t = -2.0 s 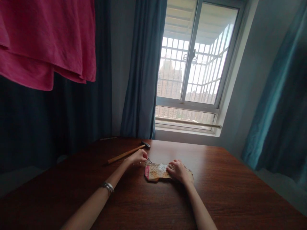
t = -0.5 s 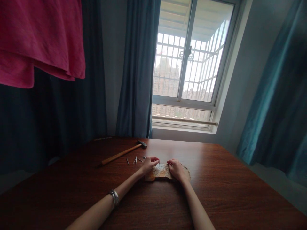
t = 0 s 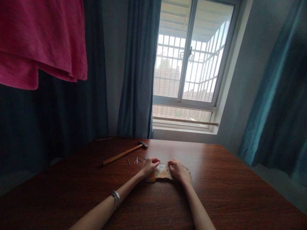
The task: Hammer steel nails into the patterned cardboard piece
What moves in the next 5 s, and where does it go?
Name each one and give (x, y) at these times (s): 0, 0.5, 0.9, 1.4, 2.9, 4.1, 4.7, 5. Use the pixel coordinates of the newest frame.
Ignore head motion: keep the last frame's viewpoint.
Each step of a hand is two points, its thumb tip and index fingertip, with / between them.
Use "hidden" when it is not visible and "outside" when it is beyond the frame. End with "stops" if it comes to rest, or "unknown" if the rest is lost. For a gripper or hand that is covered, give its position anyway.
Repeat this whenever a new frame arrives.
wooden-handled hammer: (126, 153) (126, 153) (126, 153) (131, 156) (158, 148) (168, 172) stops
right hand: (171, 165)/(167, 165) (142, 156)/(139, 153) (106, 171)/(103, 159) (116, 163)/(118, 160) (154, 157)/(156, 152) (170, 185)/(170, 183) stops

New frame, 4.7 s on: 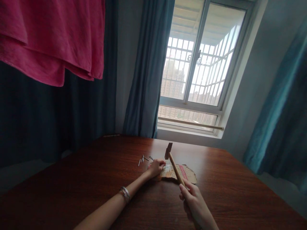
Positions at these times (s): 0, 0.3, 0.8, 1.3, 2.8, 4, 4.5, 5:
wooden-handled hammer: (176, 171) (176, 172) (176, 172) (177, 172) (203, 178) (204, 177) (207, 182) (207, 182)
steel nail: (165, 167) (165, 167) (166, 167) (166, 166) (173, 162) stops
left hand: (165, 164)/(167, 166) (165, 164)/(167, 165) (165, 165)/(167, 166) (165, 164)/(167, 166) (163, 182)/(166, 164) (166, 183)/(169, 161) (167, 182)/(169, 162) (155, 153)/(153, 155)
right hand: (179, 183)/(177, 182) (179, 183)/(177, 183) (179, 184)/(177, 183) (180, 184)/(178, 183) (208, 189)/(208, 183) (210, 189)/(212, 185) (178, 170)/(176, 170) (178, 171)/(176, 171)

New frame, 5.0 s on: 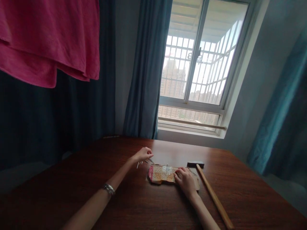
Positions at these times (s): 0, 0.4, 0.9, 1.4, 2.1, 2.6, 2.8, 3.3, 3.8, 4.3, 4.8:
steel nail: (138, 165) (138, 165) (139, 162) (151, 160) (157, 162) (161, 163) (162, 163) (168, 164) (174, 162) (172, 166) (171, 168)
left hand: (154, 156)/(152, 157) (141, 164)/(136, 164) (140, 165)/(137, 164) (152, 157)/(151, 160) (158, 160)/(158, 161) (162, 161)/(160, 162) (163, 161)/(161, 161) (168, 162)/(167, 163) (164, 162)/(165, 159) (161, 165)/(164, 162) (171, 166)/(170, 163)
right hand: (177, 174)/(176, 174) (177, 173)/(178, 167) (176, 184)/(179, 166) (179, 185)/(182, 164) (179, 186)/(181, 170) (178, 176)/(180, 168) (177, 176)/(180, 166) (170, 165)/(168, 164) (174, 162)/(173, 162) (173, 166)/(171, 165) (172, 167)/(170, 168)

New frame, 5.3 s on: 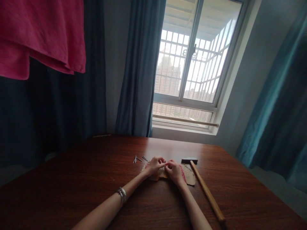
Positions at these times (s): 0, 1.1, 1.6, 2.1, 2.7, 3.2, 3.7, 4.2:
wooden-handled hammer: (201, 182) (201, 182) (200, 175) (186, 178) (186, 179) stops
right hand: (166, 165)/(164, 166) (199, 178)/(199, 180) (195, 167)/(193, 169) (184, 171)/(180, 174) (183, 172)/(179, 176) (183, 172)/(181, 178) (183, 172)/(180, 177) (182, 173)/(181, 181)

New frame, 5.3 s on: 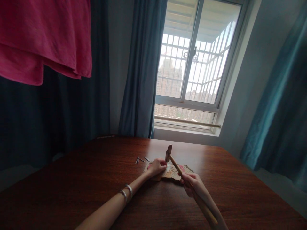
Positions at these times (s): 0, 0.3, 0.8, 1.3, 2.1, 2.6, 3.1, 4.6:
wooden-handled hammer: (185, 179) (190, 178) (196, 181) (195, 180) (191, 164) stops
left hand: (166, 167)/(167, 167) (166, 167)/(167, 166) (165, 167)/(167, 167) (166, 167)/(167, 166) (137, 161)/(135, 161) (140, 163)/(136, 161) (136, 161)/(135, 158) (139, 159)/(140, 158)
right hand: (183, 173)/(181, 179) (186, 174)/(184, 177) (193, 176)/(191, 175) (193, 178)/(193, 174) (186, 165)/(185, 164) unknown

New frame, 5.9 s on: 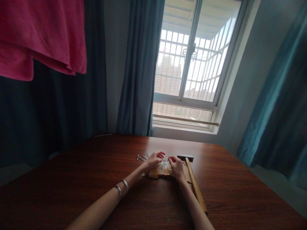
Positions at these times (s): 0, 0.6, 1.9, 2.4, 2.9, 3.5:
wooden-handled hammer: (194, 179) (194, 179) (193, 179) (194, 179) (182, 176) (179, 175)
left hand: (161, 160)/(165, 155) (164, 163)/(167, 159) (166, 163)/(166, 163) stops
right hand: (170, 158)/(168, 159) (168, 161)/(166, 162) (197, 180)/(198, 176) (194, 186)/(193, 184) (188, 193)/(186, 195) (185, 191)/(181, 191)

